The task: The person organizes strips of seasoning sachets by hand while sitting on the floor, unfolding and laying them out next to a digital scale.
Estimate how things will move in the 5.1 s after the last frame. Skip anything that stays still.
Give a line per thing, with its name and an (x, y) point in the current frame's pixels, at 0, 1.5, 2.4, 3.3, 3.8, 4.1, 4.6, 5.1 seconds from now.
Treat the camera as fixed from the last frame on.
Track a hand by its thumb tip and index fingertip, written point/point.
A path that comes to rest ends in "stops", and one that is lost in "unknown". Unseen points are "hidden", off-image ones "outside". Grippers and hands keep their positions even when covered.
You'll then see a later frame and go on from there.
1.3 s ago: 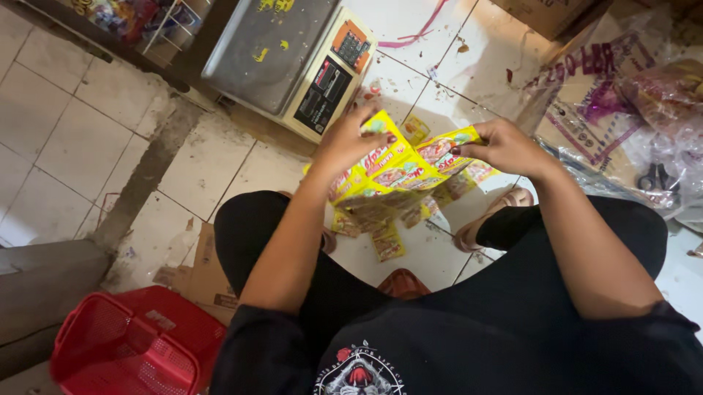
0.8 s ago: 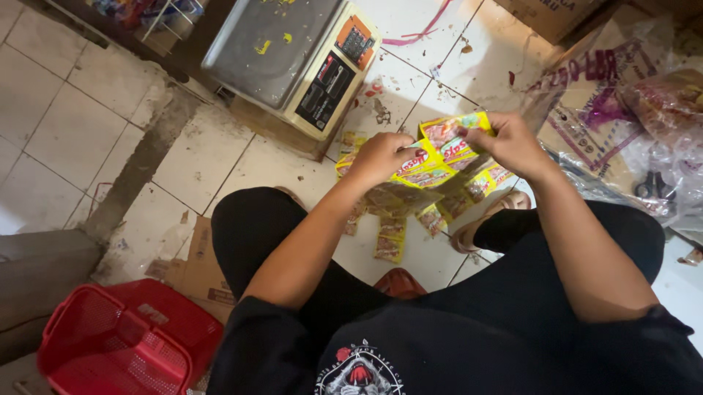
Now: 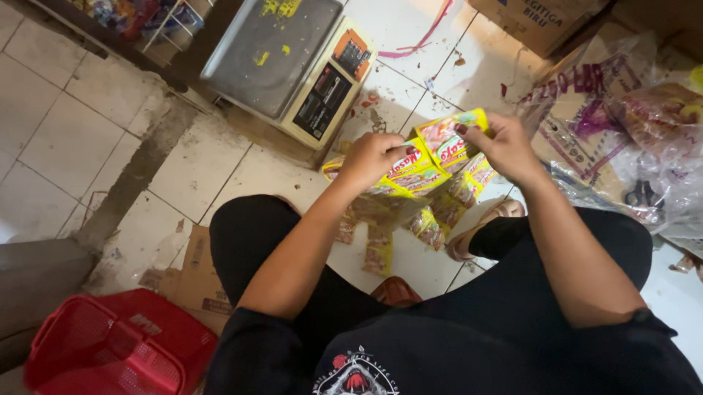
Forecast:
yellow Masako seasoning sachet sheet: (426, 162) (437, 162) (419, 167) (416, 163) (396, 168) (398, 168) (401, 171) (407, 177)
left hand: (408, 150)/(400, 151) (422, 181)/(416, 172) (413, 167)/(406, 162) (407, 162)/(411, 153) (390, 149)/(395, 149) (387, 143)/(391, 143) (387, 136)/(381, 120) (401, 162)/(405, 151)
right hand: (462, 131)/(457, 125) (448, 153)/(442, 144) (449, 138)/(444, 138) (453, 150)/(450, 132) (455, 161)/(448, 142) (450, 150)/(451, 142) (445, 153)/(444, 144) (417, 144)/(418, 140)

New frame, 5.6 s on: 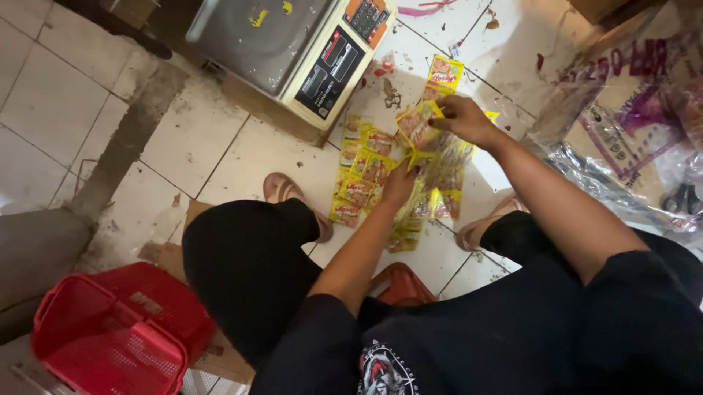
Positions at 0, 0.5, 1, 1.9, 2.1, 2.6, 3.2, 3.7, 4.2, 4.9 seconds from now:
yellow Masako seasoning sachet sheet: (426, 148) (443, 164) (446, 211) (440, 191) (424, 197) (408, 202) (409, 199) (418, 199) (423, 199) (430, 199)
left hand: (417, 168)/(414, 156) (421, 169)/(432, 157) (426, 198)/(429, 179) (406, 186)/(408, 178) (398, 182)/(397, 173) (398, 186)/(391, 179) (397, 175)/(394, 164) (406, 203)/(411, 149) (408, 183)/(408, 168) (424, 178)/(428, 166)
right hand: (431, 124)/(440, 113) (475, 164)/(479, 135) (461, 200)/(452, 185) (470, 188)/(453, 150) (453, 179)/(441, 146) (432, 197)/(420, 161) (427, 195)/(429, 190) (425, 190)/(422, 183) (435, 182)/(433, 170) (450, 187)/(444, 179)

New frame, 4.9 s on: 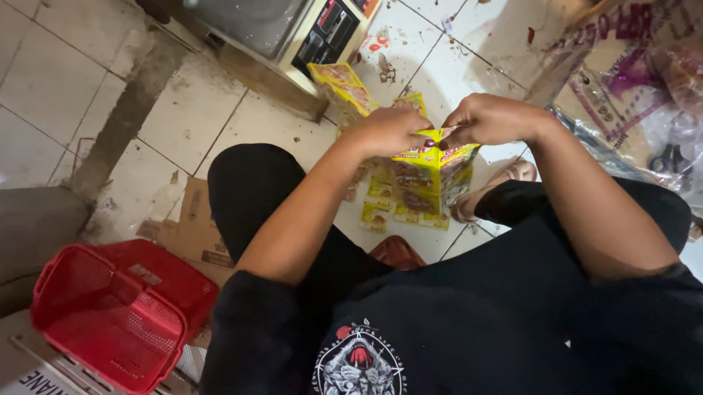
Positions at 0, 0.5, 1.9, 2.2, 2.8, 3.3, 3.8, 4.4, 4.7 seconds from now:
yellow Masako seasoning sachet sheet: (428, 165) (422, 156) (423, 122) (424, 124) (425, 124) (421, 110) (413, 103) (415, 144) (419, 151)
left hand: (423, 144)/(427, 134) (418, 141)/(422, 123) (392, 123)/(396, 104) (397, 127)/(404, 106) (409, 112)/(408, 107) (389, 92)/(381, 106) (373, 88)/(374, 100) (387, 156)/(389, 160) (384, 159)/(339, 147)
right hand: (448, 149)/(442, 143) (454, 144)/(441, 131) (454, 109)/(445, 97) (448, 107)/(441, 95) (458, 108)/(449, 88) (481, 88)/(470, 82) (463, 102)/(460, 99) (455, 117)/(459, 122) (446, 130)/(450, 130)

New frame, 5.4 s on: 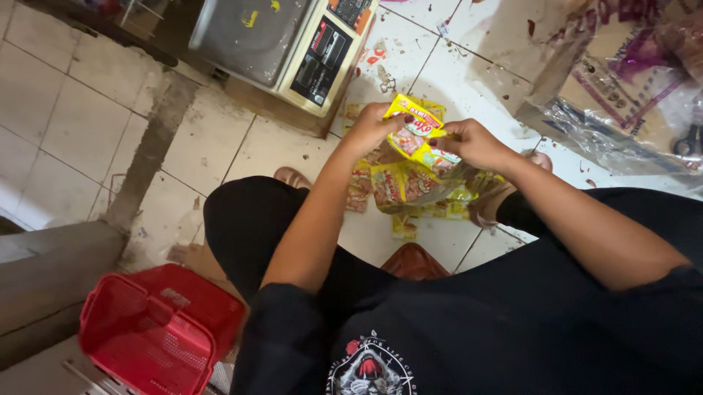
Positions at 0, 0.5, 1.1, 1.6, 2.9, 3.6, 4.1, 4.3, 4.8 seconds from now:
yellow Masako seasoning sachet sheet: (417, 157) (418, 156) (421, 162) (430, 144) (428, 142) (416, 151) stops
left hand: (408, 120)/(409, 120) (410, 115)/(410, 114) (426, 115)/(416, 118) (405, 133)/(384, 103) (394, 148)/(392, 143) (386, 152)/(385, 145) (386, 151)/(385, 143) (389, 152)/(385, 137) (387, 151)/(387, 143)
right hand: (432, 146)/(434, 150) (440, 138)/(443, 144) (433, 154)/(429, 146) (432, 133)/(434, 136) (462, 125)/(460, 125) (453, 133)/(448, 129) (453, 136)/(443, 126) (449, 135)/(439, 125) (450, 127)/(441, 116)

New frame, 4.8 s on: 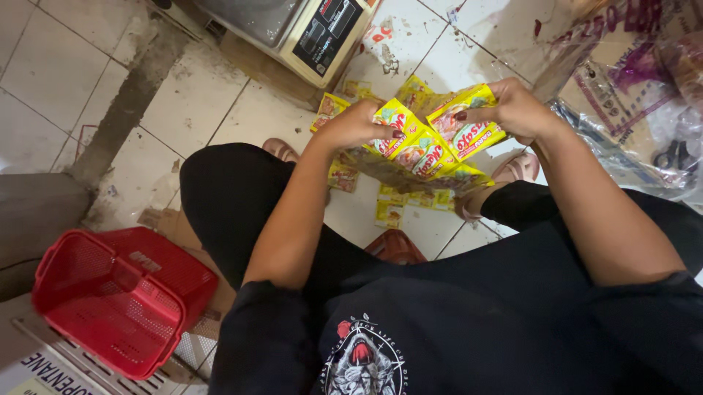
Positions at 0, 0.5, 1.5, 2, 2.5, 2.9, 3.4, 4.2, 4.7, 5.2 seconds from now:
yellow Masako seasoning sachet sheet: (428, 140) (426, 158) (414, 167) (409, 135) (403, 106) (425, 59) (449, 45) (464, 30) (483, 73) (478, 68)
left hand: (397, 136)/(396, 129) (411, 162)/(416, 144) (398, 159)/(404, 144) (386, 120)/(389, 110) (372, 78)/(376, 71) (347, 37)/(349, 21) (394, 42)/(405, 39) (399, 52)/(411, 56) (400, 134)/(397, 126) (457, 41)/(453, 34)
right hand: (464, 119)/(455, 107) (447, 136)/(438, 128) (488, 88)/(495, 75) (446, 141)/(434, 106) (445, 139)/(438, 133) (507, 55)/(496, 44) (539, 1)/outside outside (600, 17)/(591, 7) (560, 25)/(557, 19)

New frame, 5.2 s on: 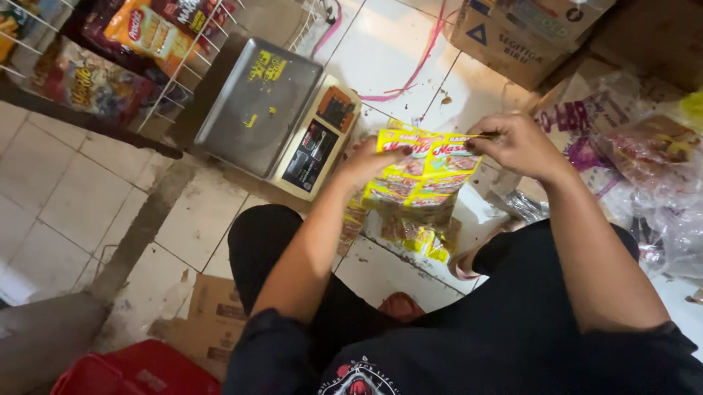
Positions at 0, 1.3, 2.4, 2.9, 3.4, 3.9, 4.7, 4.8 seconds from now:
yellow Masako seasoning sachet sheet: (423, 176) (426, 172) (431, 175) (435, 181) (438, 176) (452, 164) (439, 161) (438, 155)
left hand: (404, 156)/(402, 150) (418, 150)/(422, 148) (416, 178)/(424, 161) (425, 163)/(429, 159) (417, 156)/(420, 147) (416, 169)/(420, 163) (407, 145)/(405, 129) (405, 141)/(404, 127)
right hand: (471, 145)/(469, 141) (445, 158)/(446, 161) (451, 159)/(448, 159) (448, 177)/(452, 168) (449, 169)/(443, 165) (468, 147)/(467, 135) (478, 130)/(492, 110) (486, 130)/(495, 119)

